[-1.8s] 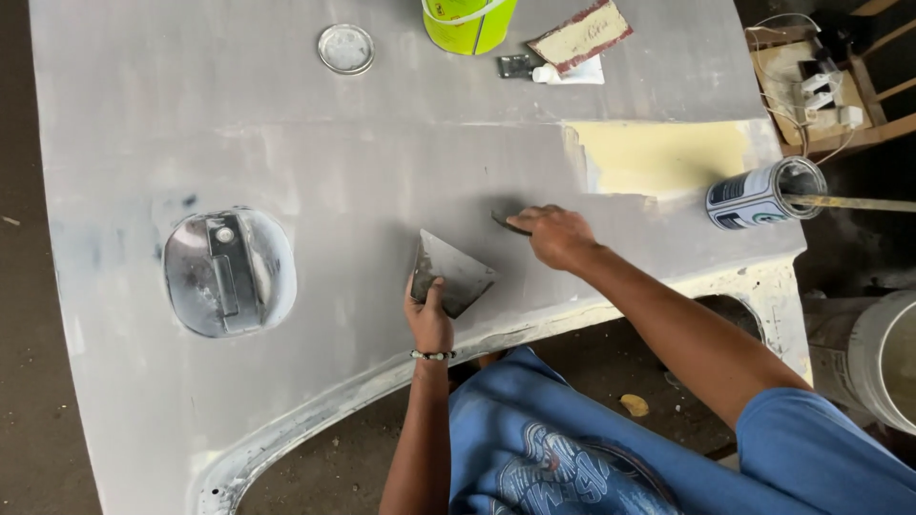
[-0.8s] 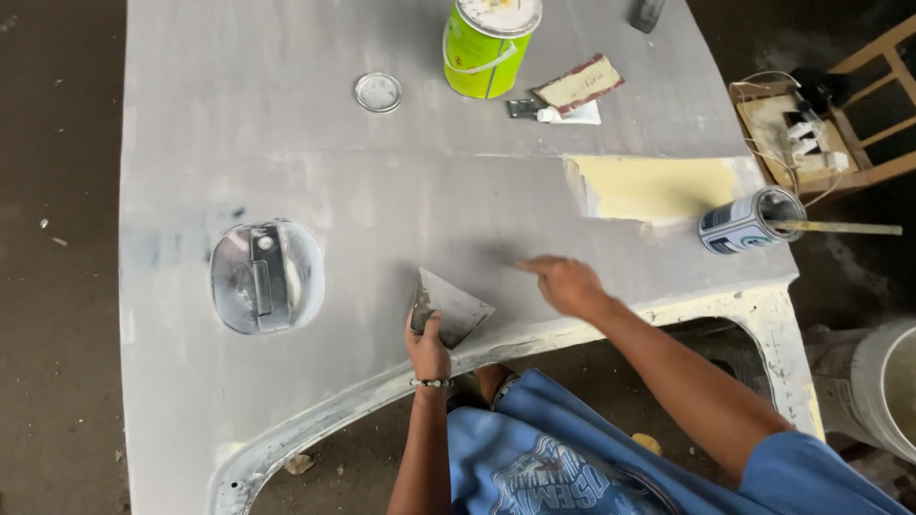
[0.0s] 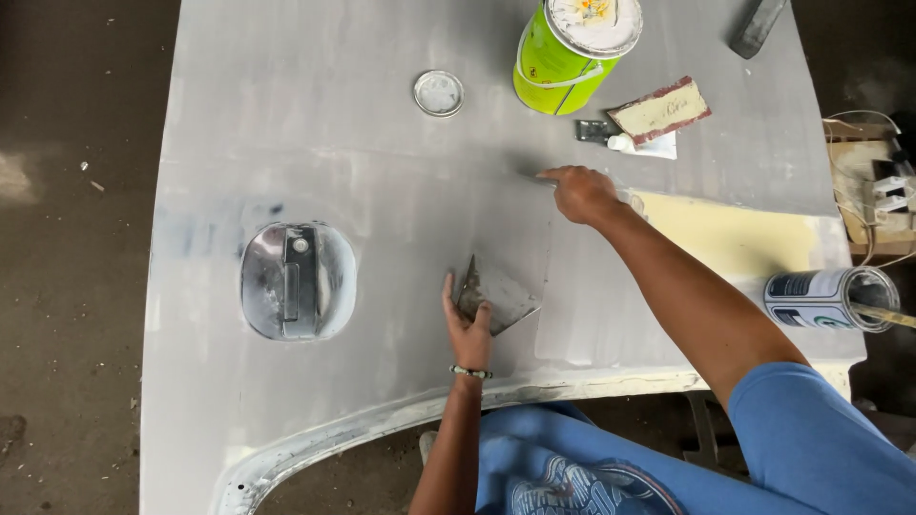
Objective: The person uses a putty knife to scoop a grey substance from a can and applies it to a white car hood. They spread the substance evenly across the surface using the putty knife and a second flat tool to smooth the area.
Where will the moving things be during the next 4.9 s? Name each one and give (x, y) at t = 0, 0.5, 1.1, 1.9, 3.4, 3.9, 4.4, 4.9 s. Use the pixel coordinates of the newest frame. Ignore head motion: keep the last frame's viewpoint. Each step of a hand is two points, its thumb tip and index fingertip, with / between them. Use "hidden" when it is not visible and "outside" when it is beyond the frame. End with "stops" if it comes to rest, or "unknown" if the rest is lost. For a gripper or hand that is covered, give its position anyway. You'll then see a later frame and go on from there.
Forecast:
grey metal putty scraper: (495, 296) (492, 279) (466, 304) (446, 344) (443, 247) (425, 261) (415, 312) (408, 342)
dark metal putty scraper: (547, 177) (536, 182) (530, 285) (506, 393) (497, 169) (492, 198) (494, 311) (481, 382)
left hand: (485, 304)/(458, 275) (478, 291)/(456, 257) (451, 317)/(430, 285) (431, 357)/(406, 326) (430, 265)/(403, 235) (416, 278)/(392, 244) (397, 324)/(378, 287) (389, 351)/(373, 312)
right hand: (569, 190)/(541, 174) (563, 196)/(533, 183) (556, 299)/(529, 279) (528, 412)/(505, 383) (522, 177)/(498, 170) (523, 210)/(495, 195) (509, 326)/(485, 299) (485, 400)/(466, 370)

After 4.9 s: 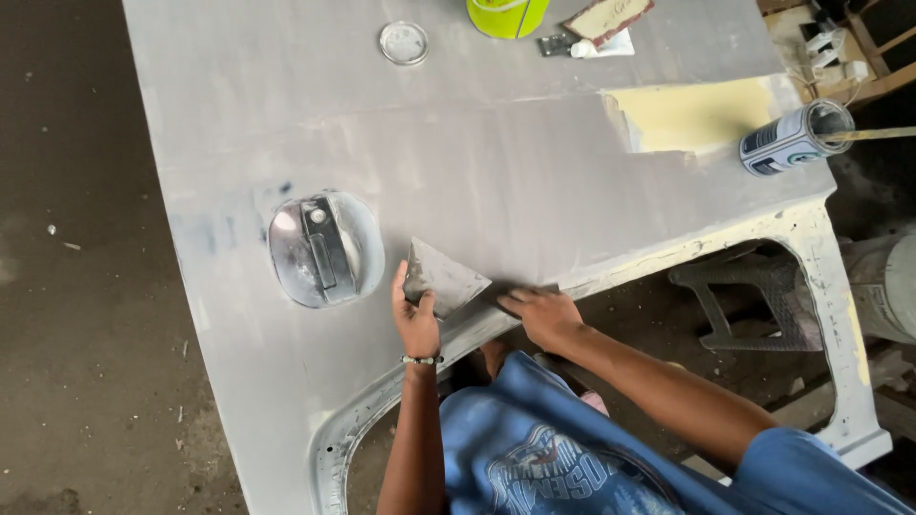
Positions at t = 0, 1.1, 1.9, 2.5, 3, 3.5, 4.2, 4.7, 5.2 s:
grey metal putty scraper: (445, 279) (428, 213) (416, 245) (413, 290) (405, 308) (434, 303) (442, 298) (436, 264) (435, 258)
dark metal putty scraper: (521, 299) (465, 105) (464, 184) (492, 288) (480, 341) (509, 278) (514, 233) (496, 115) (493, 114)
left hand: (430, 292)/(405, 261) (418, 230)/(388, 204) (406, 262)/(379, 236) (400, 307)/(373, 279) (392, 321)/(366, 294) (420, 309)/(395, 284) (424, 304)/(404, 279) (421, 271)/(401, 248) (422, 264)/(400, 242)
right hand: (529, 313)/(503, 293) (485, 108)/(462, 106) (494, 193)/(463, 175) (493, 308)/(470, 289) (499, 353)/(476, 337) (516, 284)/(508, 269) (520, 239)/(519, 219) (515, 123)/(492, 115) (518, 119)/(491, 116)

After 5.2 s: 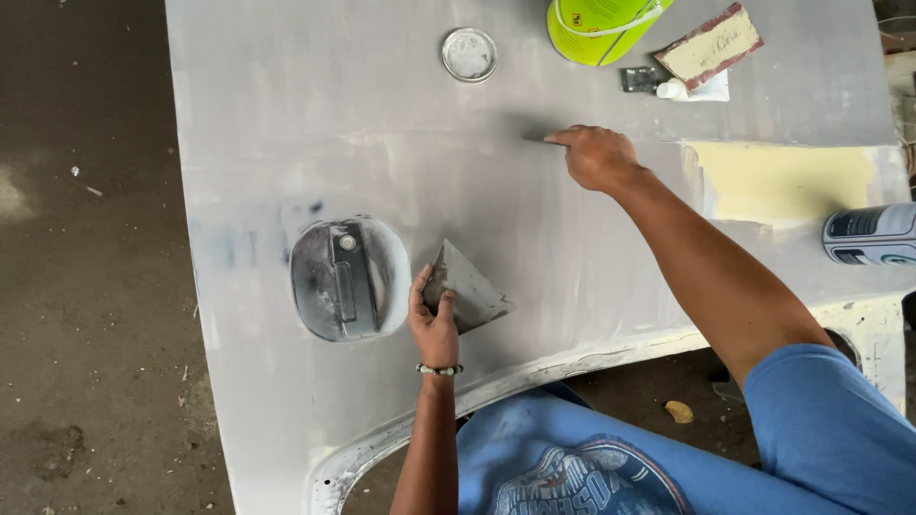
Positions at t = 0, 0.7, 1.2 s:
grey metal putty scraper: (464, 289) (470, 296) (475, 317)
dark metal putty scraper: (552, 139) (541, 221) (561, 325)
left hand: (449, 294)/(430, 267) (453, 300)/(436, 272) (456, 317)/(442, 287)
right hand: (581, 150)/(550, 139) (569, 234)/(539, 212) (562, 346)/(539, 315)

